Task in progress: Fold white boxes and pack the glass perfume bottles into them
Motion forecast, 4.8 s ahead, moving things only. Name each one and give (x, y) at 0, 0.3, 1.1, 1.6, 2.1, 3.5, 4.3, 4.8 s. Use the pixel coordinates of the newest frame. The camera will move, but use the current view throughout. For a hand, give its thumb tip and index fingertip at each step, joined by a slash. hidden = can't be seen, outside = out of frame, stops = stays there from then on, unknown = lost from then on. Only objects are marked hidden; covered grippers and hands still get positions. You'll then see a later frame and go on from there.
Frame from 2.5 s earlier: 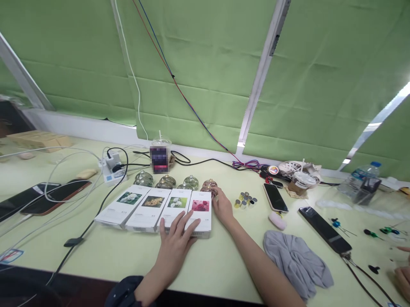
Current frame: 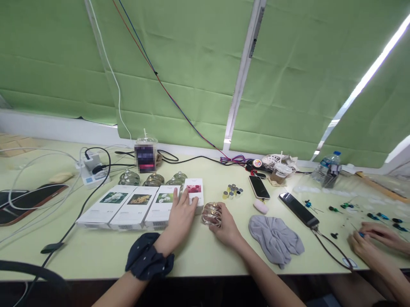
white box with pink flower picture: (193, 193) (203, 183) (205, 179) stops
gold bottle cap: hidden hidden hidden (215, 198) (213, 197) (207, 200) stops
left hand: (186, 206)/(195, 201) (197, 193)/(205, 188) (201, 193)/(205, 181) (205, 195)/(206, 192) (216, 195)/(212, 196) (215, 198)/(212, 201) stops

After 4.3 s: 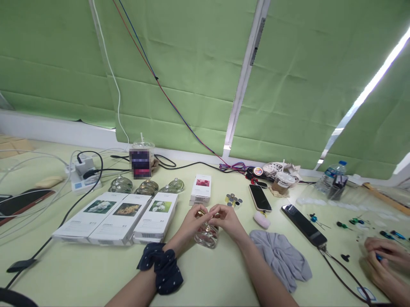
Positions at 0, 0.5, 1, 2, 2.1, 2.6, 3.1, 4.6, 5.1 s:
pink glass perfume bottle: (208, 229) (207, 230) (206, 229) (207, 227) (207, 226) (207, 226) (208, 225) (201, 207) (201, 201)
gold bottle cap: (201, 213) (200, 213) (200, 211) (198, 204) (196, 203) (206, 205) (211, 211) (201, 198) (202, 193)
left hand: (215, 212)/(207, 217) (214, 212)/(207, 213) (213, 213)/(208, 211) (201, 205)/(202, 198) (198, 203)/(196, 194) (207, 208)/(205, 201) (202, 216)/(210, 207) (196, 208)/(193, 199) (199, 203)/(195, 193)
right hand: (208, 223)/(213, 218) (207, 222)/(210, 218) (209, 225)/(209, 217) (210, 221)/(210, 209) (213, 213)/(212, 205) (205, 209)/(203, 199) (213, 212)/(210, 204) (203, 211)/(204, 197) (203, 206)/(208, 187)

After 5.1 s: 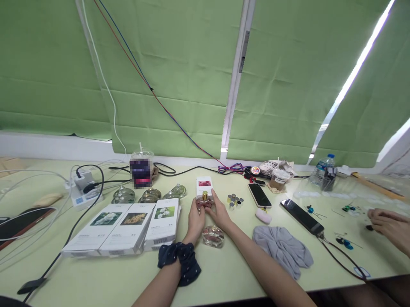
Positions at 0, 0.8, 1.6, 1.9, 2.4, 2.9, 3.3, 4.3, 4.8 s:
pink glass perfume bottle: (205, 203) (205, 194) stops
pink glass perfume bottle: (213, 236) (213, 236) (215, 235) (215, 233) (205, 216) (205, 216) (206, 218) (208, 218) (209, 219)
gold bottle cap: (205, 195) (206, 186) stops
left hand: (202, 206)/(198, 197) (203, 198)/(191, 191) (219, 239)/(217, 220) (222, 245)/(219, 229) (215, 222)/(208, 213) (214, 221)/(207, 208) (215, 221)/(208, 211) (212, 220)/(209, 201) (211, 220)/(213, 211)
right hand: (207, 208)/(210, 189) (211, 204)/(216, 183) (228, 198)/(224, 198) (230, 198)/(224, 199) (214, 195)/(213, 201) (213, 194)/(216, 206) (217, 203)/(219, 205) (209, 205)/(213, 196) (205, 214)/(208, 200)

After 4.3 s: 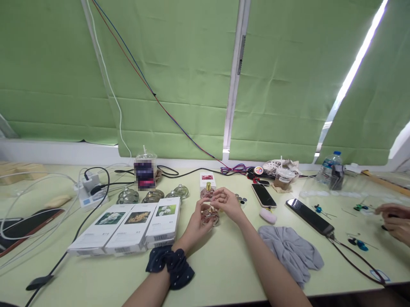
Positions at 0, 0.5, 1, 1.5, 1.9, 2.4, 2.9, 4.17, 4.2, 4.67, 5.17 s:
pink glass perfume bottle: (210, 216) (211, 217) (211, 217) (211, 217) (211, 216) (211, 216) (211, 216) (207, 192) stops
gold bottle cap: hidden hidden hidden (223, 200) (215, 197) (211, 206) (211, 208) (208, 183) stops
left hand: (214, 219)/(211, 200) (213, 219)/(215, 210) (212, 221)/(213, 209) (211, 221)/(213, 208) (214, 219)/(208, 197) (215, 218)/(214, 203) (215, 216)/(214, 206) (204, 201)/(200, 195) (204, 202)/(199, 194) (208, 208)/(199, 196) (204, 221)/(200, 204)
right hand: (211, 203)/(215, 195) (207, 212)/(210, 198) (221, 209)/(218, 202) (220, 201)/(220, 198) (216, 198)/(220, 185) (211, 210)/(211, 194) (210, 213)/(211, 200) (211, 197)/(214, 197) (211, 197)/(214, 197) (212, 199)/(214, 198) (216, 205)/(209, 204)

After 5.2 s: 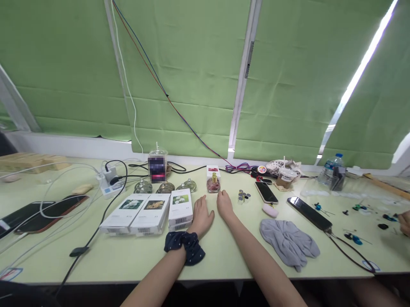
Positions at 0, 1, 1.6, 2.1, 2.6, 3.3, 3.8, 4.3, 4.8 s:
pale green glass perfume bottle: (183, 188) (183, 188) (183, 188) (183, 188) (183, 188) (183, 188) (183, 188) (185, 192) (205, 203)
amber glass perfume bottle: (163, 190) (163, 190) (163, 190) (163, 190) (163, 190) (199, 200) (167, 187) stops
silver bottle cap: hidden hidden hidden hidden hidden (206, 204) (209, 205) (214, 200) (218, 195)
left hand: (210, 211)/(207, 196) (192, 215)/(192, 211) (180, 210)/(178, 207) (188, 203)/(185, 193) (185, 195)/(179, 183) (207, 200)/(206, 200) (181, 192)/(177, 184) (191, 193)/(186, 190) (207, 204)/(202, 199)
right hand: (220, 199)/(214, 198) (198, 201)/(196, 189) (210, 211)/(204, 208) (241, 199)/(243, 195) (237, 201)/(237, 201) (204, 196)/(203, 202) (208, 201)/(210, 200) (210, 202)/(215, 205) (216, 194)/(217, 193)

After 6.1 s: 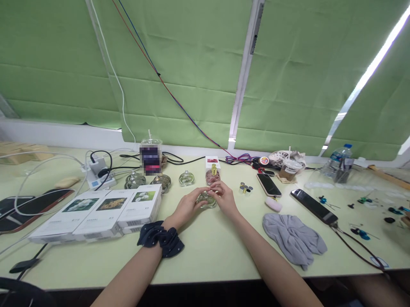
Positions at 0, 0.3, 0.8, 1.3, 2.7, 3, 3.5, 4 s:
silver bottle cap: (210, 192) (210, 191) (193, 196) (201, 195) (206, 191) stops
left hand: (206, 201)/(209, 190) (206, 201)/(209, 189) (200, 197)/(193, 175) (204, 204)/(202, 183) (207, 200)/(210, 190) (203, 203)/(206, 184) (189, 190)/(185, 175) (189, 184)/(186, 172)
right hand: (209, 191)/(212, 188) (208, 191)/(211, 188) (207, 194)/(207, 188) (201, 199)/(200, 195) (208, 192)/(212, 186) (206, 197)/(210, 186) (206, 203)/(208, 195) (206, 203)/(207, 195)

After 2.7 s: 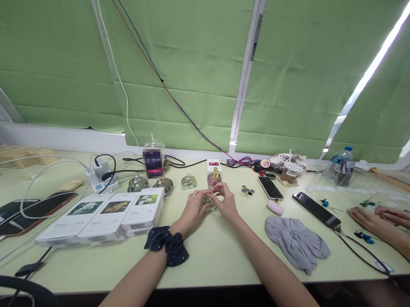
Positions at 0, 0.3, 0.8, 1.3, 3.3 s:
pale green glass perfume bottle: (188, 182) (188, 182) (188, 182) (191, 181) (186, 195)
pale green glass perfume bottle: (209, 202) (207, 203) (208, 203) (210, 202) (193, 170)
silver bottle cap: (209, 194) (210, 192) (210, 193) (210, 192) (194, 162)
left hand: (210, 203)/(212, 193) (205, 206)/(208, 187) (191, 193)/(188, 178) (191, 187)/(188, 176) (184, 201)/(185, 192)
right hand: (210, 195)/(214, 189) (209, 200)/(212, 189) (208, 206)/(210, 198) (208, 206)/(209, 198) (198, 180)/(195, 169)

